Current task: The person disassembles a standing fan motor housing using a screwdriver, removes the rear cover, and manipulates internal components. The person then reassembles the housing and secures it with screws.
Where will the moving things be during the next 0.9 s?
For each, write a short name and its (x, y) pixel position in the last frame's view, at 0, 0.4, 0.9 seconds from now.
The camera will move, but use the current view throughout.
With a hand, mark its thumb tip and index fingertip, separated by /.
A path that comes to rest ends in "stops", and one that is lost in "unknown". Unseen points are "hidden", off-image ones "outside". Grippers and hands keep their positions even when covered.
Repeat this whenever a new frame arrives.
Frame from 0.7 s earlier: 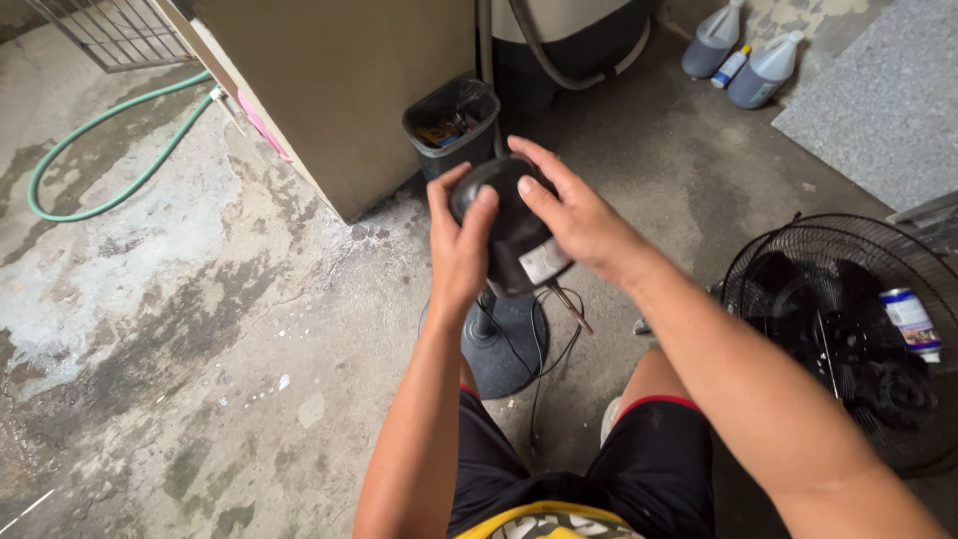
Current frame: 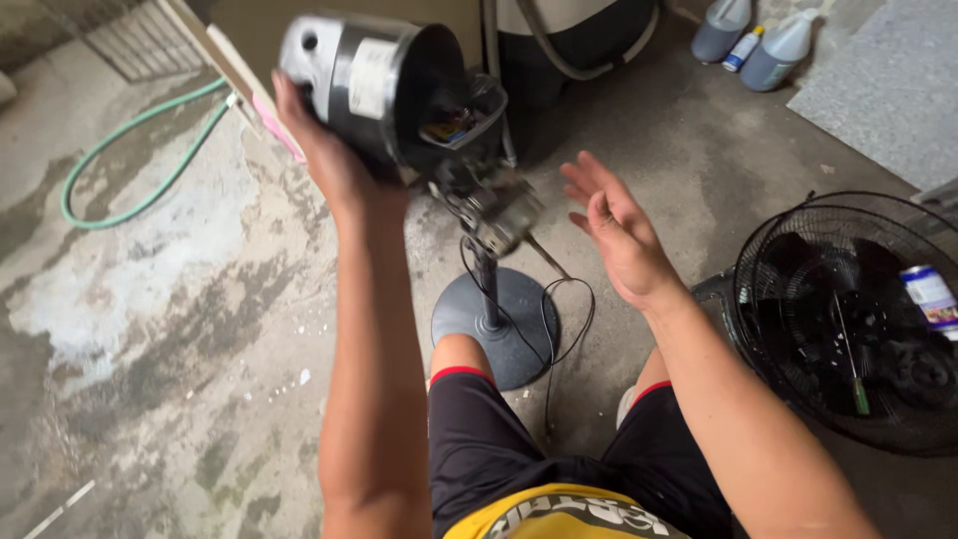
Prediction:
black fan motor rear cover: (370, 93) (686, 170) (624, 252)
left hand: (274, 77)/(322, 37) (578, 140)/(644, 140) (585, 287)/(568, 267)
right hand: (592, 198)/(579, 153) (731, 200)/(740, 143) (654, 272)/(644, 244)

